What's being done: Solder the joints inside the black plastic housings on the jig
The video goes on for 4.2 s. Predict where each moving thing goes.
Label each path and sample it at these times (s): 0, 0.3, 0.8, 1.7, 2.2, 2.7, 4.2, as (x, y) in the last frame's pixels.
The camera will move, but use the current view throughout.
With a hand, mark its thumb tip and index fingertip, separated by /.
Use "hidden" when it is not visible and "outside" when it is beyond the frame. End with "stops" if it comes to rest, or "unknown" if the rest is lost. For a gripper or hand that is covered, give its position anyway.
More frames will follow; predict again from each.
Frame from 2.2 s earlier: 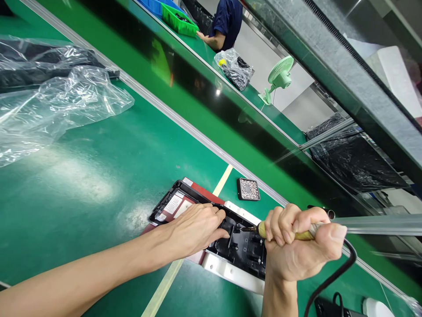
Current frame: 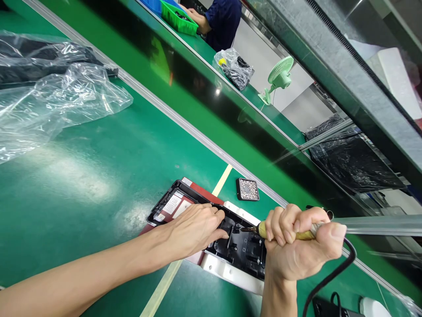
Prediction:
right hand: (329, 217)/(302, 234) (329, 216)/(300, 232) (329, 216)/(300, 232) (326, 219)/(306, 238) (328, 219)/(309, 238) (336, 217)/(307, 235) (338, 225)/(305, 248)

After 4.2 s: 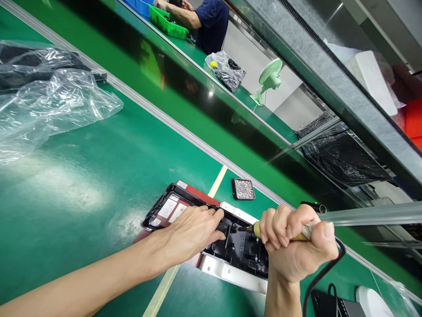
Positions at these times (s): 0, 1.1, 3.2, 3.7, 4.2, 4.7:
yellow-handled soldering iron: (258, 229) (313, 251) hidden hidden (328, 256) (294, 249)
right hand: (325, 217)/(296, 241) outside/(389, 288) unknown

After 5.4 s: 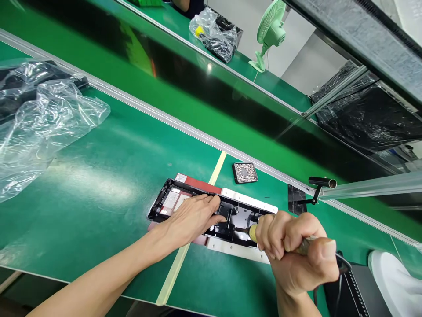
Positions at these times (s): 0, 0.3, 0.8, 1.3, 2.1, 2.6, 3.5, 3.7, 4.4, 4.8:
yellow-handled soldering iron: (255, 232) (245, 232) (242, 238) (240, 238) (240, 237) (238, 238) (237, 238) (236, 238) (232, 238) (230, 238)
left hand: (222, 217)/(212, 213) (222, 218)/(221, 212) stops
right hand: (323, 236)/(293, 253) (307, 234)/(279, 251) (318, 234)/(279, 248) (315, 232)/(280, 244) (316, 226)/(280, 238) (314, 223)/(283, 236) (301, 218)/(278, 235) (305, 218)/(280, 236) (304, 218)/(273, 236) (298, 216)/(270, 234)

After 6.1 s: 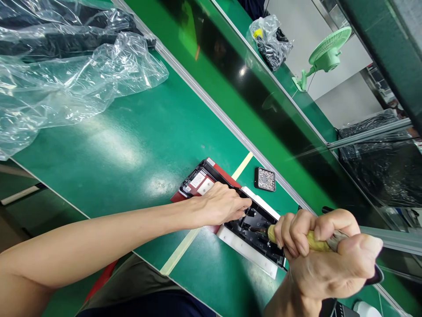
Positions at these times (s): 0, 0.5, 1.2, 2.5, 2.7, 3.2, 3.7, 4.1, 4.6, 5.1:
right hand: (364, 232)/(328, 243) (362, 232)/(327, 241) (360, 229)/(325, 242) (361, 228)/(325, 240) (363, 227)/(325, 240) (361, 227)/(327, 239) (379, 234)/(323, 238) (374, 231)/(324, 240) (357, 228)/(325, 240) (361, 236)/(328, 247)

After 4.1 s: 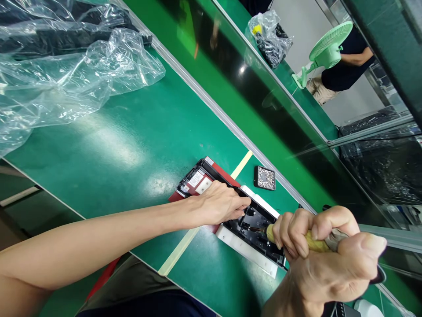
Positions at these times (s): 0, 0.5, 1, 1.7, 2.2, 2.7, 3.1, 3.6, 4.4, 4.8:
yellow-handled soldering iron: (272, 232) (272, 232) (273, 233) (284, 239) (277, 235) (271, 230) (270, 231) stops
right hand: (376, 231)/(323, 240) (358, 228)/(325, 240) (363, 236)/(328, 248) outside/(351, 263) (392, 260)/(334, 253) (380, 244)/(323, 239) (383, 252)/(320, 244) (376, 244)/(318, 245) (382, 252)/(316, 246) (385, 253)/(315, 248)

